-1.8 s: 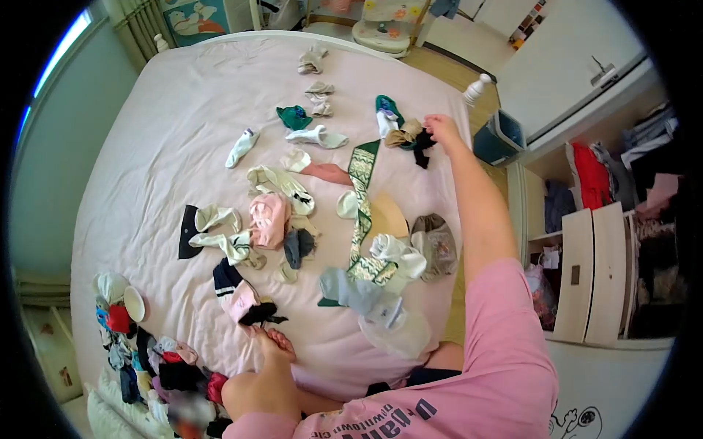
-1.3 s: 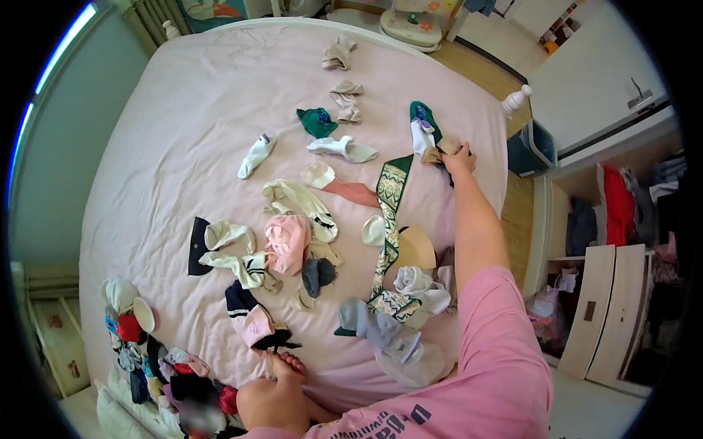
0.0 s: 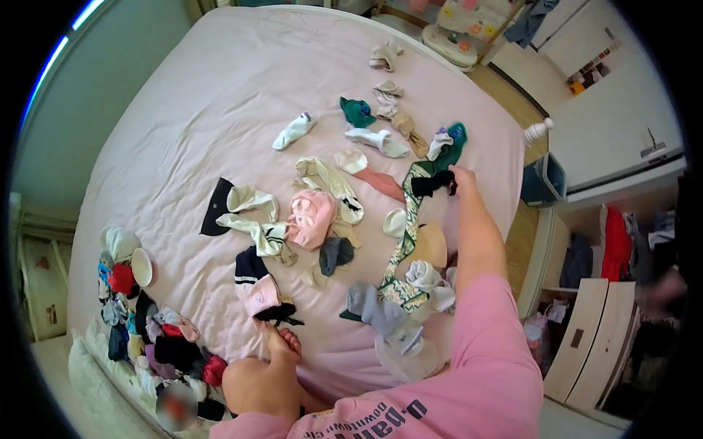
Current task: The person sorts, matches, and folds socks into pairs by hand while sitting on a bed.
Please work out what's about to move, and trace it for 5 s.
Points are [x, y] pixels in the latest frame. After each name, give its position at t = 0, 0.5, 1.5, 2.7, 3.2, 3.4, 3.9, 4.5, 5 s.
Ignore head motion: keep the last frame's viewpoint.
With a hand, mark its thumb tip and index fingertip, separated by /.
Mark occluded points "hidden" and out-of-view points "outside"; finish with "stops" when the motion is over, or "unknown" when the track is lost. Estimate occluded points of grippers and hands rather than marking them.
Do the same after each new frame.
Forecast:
green sock with blue logo: [357, 111] [350, 109] [360, 375] outside [341, 433] [344, 435] [345, 432] [341, 432] [331, 432]
green sock with blue logo: [451, 146] [356, 93] [311, 276] stops
black sock: [433, 183] [369, 123] [362, 235] stops
left hand: [265, 321]/[283, 333] [267, 324]/[282, 338] [297, 350]/[314, 349] [315, 438]/outside [326, 436]/[321, 424] [338, 437]/[328, 421] [339, 430]/[333, 413] [332, 431]/[326, 416] [324, 432]/[322, 421]
right hand: [449, 162]/[451, 165] [361, 97]/[366, 102] [363, 381]/[368, 374] outside outside/[365, 419] outside/[360, 429] outside/[358, 433] outside/[353, 430] [334, 438]/[344, 419]

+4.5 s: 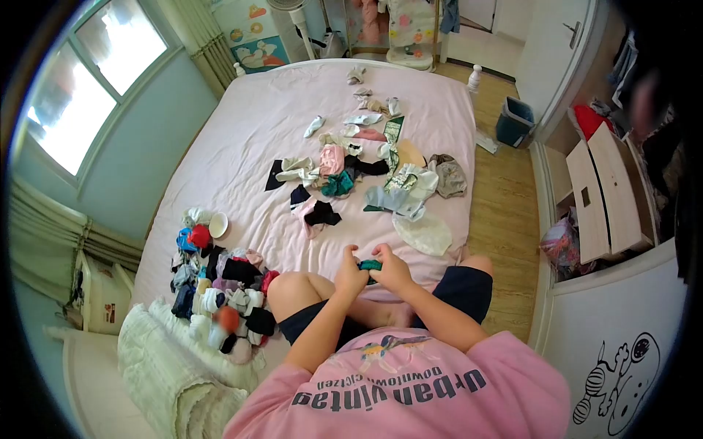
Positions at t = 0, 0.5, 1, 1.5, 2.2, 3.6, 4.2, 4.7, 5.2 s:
green sock with blue logo: [370, 267] [361, 264] [376, 285] [371, 249] [364, 258] stops
green sock with blue logo: [337, 184] [337, 184] [337, 184] [337, 184] [337, 184] [353, 194] [393, 277] stops
left hand: [363, 270]/[354, 248] [355, 268]/[349, 243] [345, 275]/[380, 276] [332, 257]/[339, 258] [331, 260]/[323, 234] [340, 239]/[342, 232] [386, 273]/[390, 271] [389, 277]/[392, 275] [395, 292]/[392, 275]
right hand: [374, 269]/[376, 252] [362, 264]/[366, 240] [353, 259]/[344, 258] [419, 229]/[419, 228] [410, 240]/[410, 239] [359, 204]/[364, 193] [390, 273]/[403, 265] [392, 283]/[392, 272] [399, 269]/[396, 251]

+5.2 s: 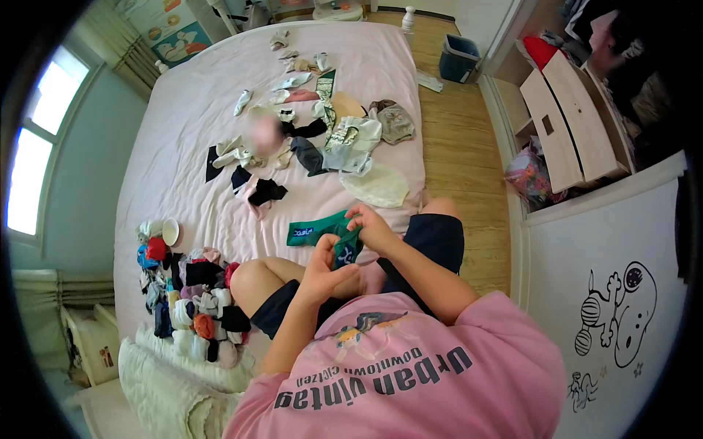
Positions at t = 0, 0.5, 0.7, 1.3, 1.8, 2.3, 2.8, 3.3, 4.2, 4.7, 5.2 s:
green sock with blue logo: [346, 246] [337, 241] [314, 241] [317, 251] [314, 260] [305, 253] [301, 260] [318, 249] [379, 227] [331, 234] [308, 264]
left hand: [352, 263]/[344, 244] [350, 253]/[337, 231] [321, 246]/[301, 221] [317, 243]/[314, 226] [308, 263]/[328, 243] [329, 250]/[328, 238] [315, 260]/[317, 241] [306, 239]/[342, 227] [348, 256]/[339, 228] [305, 241]/[306, 236] [281, 252]/[286, 252]
right hand: [355, 233]/[348, 215] [341, 223]/[339, 200] [327, 251]/[322, 220] [323, 253]/[318, 232] [325, 219]/[312, 228] [339, 230]/[335, 230] [334, 226]/[335, 226] [359, 216]/[352, 205] [394, 211]/[392, 198] [405, 195]/[404, 198] [360, 229]/[359, 234]

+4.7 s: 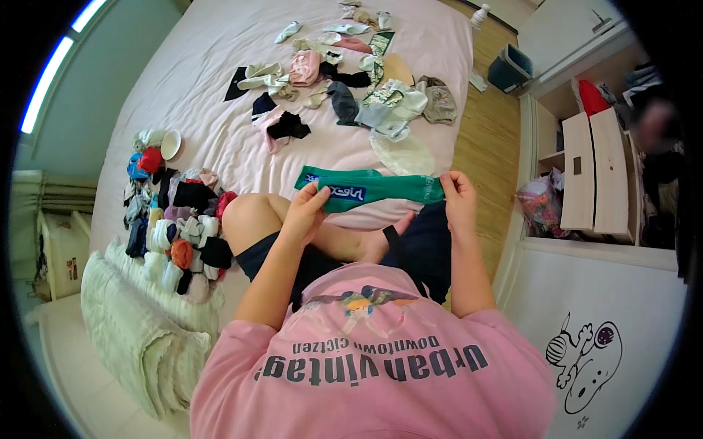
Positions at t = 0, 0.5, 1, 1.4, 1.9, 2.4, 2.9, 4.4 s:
green sock with blue logo: [335, 176] [335, 176] [335, 176] [335, 176] [335, 176] [335, 176] [342, 174] [355, 179]
green sock with blue logo: [379, 190] [338, 214] [338, 193] [355, 194] [358, 185] [355, 186] [325, 162] [354, 165]
left hand: [327, 189]/[329, 184] [294, 193]/[300, 194] [282, 173]/[286, 175] [318, 180]/[317, 177] [322, 176]/[322, 163] [366, 211]/[364, 173] [330, 166]/[333, 153] [342, 165]/[355, 168]
right hand: [443, 176]/[441, 178] [383, 194]/[379, 198] [397, 177]/[386, 175] [402, 177]/[390, 177] [397, 177]/[397, 178] [387, 172]/[383, 173] [354, 164]/[354, 136] [356, 156]/[349, 134]

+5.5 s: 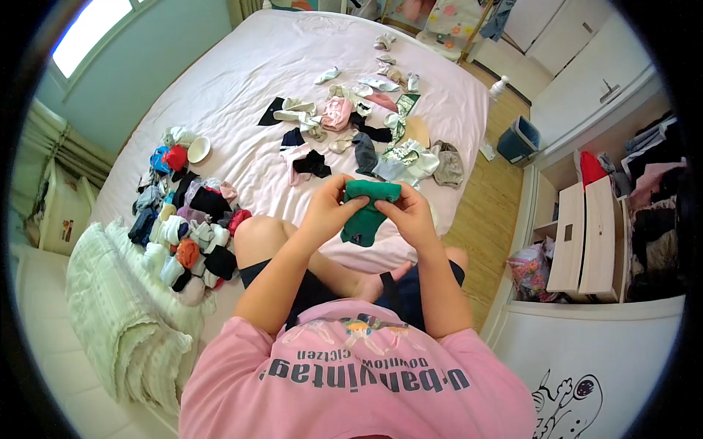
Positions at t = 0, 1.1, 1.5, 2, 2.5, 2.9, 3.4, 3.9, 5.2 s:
green sock with blue logo: [367, 209] [366, 206] [363, 219] [374, 217] [366, 215] [366, 213] [374, 222] [348, 199] [363, 206]
green sock with blue logo: [370, 199] [370, 196] [365, 196] [374, 202] [366, 194] [368, 192] [371, 208] [343, 189] [364, 206]
left hand: [364, 198]/[361, 189] [363, 200]/[356, 191] [357, 194]/[354, 188] [350, 187]/[371, 191] [361, 194]/[361, 179] [364, 209]/[365, 193] [355, 201]/[369, 202] [335, 189]/[350, 182] [367, 224]/[355, 191]
right hand: [377, 206]/[379, 189] [377, 202]/[379, 186] [378, 202]/[375, 184] [397, 202]/[386, 200] [394, 191]/[388, 173] [379, 200]/[381, 186] [389, 208]/[384, 202] [384, 210]/[371, 192] [365, 221]/[372, 217]

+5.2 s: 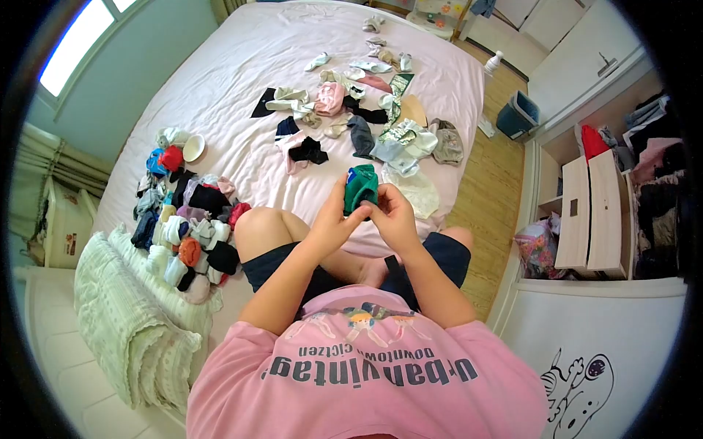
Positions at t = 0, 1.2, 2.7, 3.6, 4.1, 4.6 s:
green sock with blue logo: [360, 189] [368, 208] [238, 245] [158, 257] stops
green sock with blue logo: [360, 189] [368, 205] [238, 245] [158, 257] stops
left hand: [364, 208]/[351, 174] [353, 218]/[364, 196] [241, 256]/[237, 235] [164, 267]/[163, 262] [227, 227]/[213, 212] [282, 207]/[279, 203]
right hand: [363, 204]/[369, 200] [371, 186]/[356, 185] [249, 246]/[249, 231] [278, 230]/[277, 225] [291, 244]/[287, 223] [304, 234]/[304, 215]

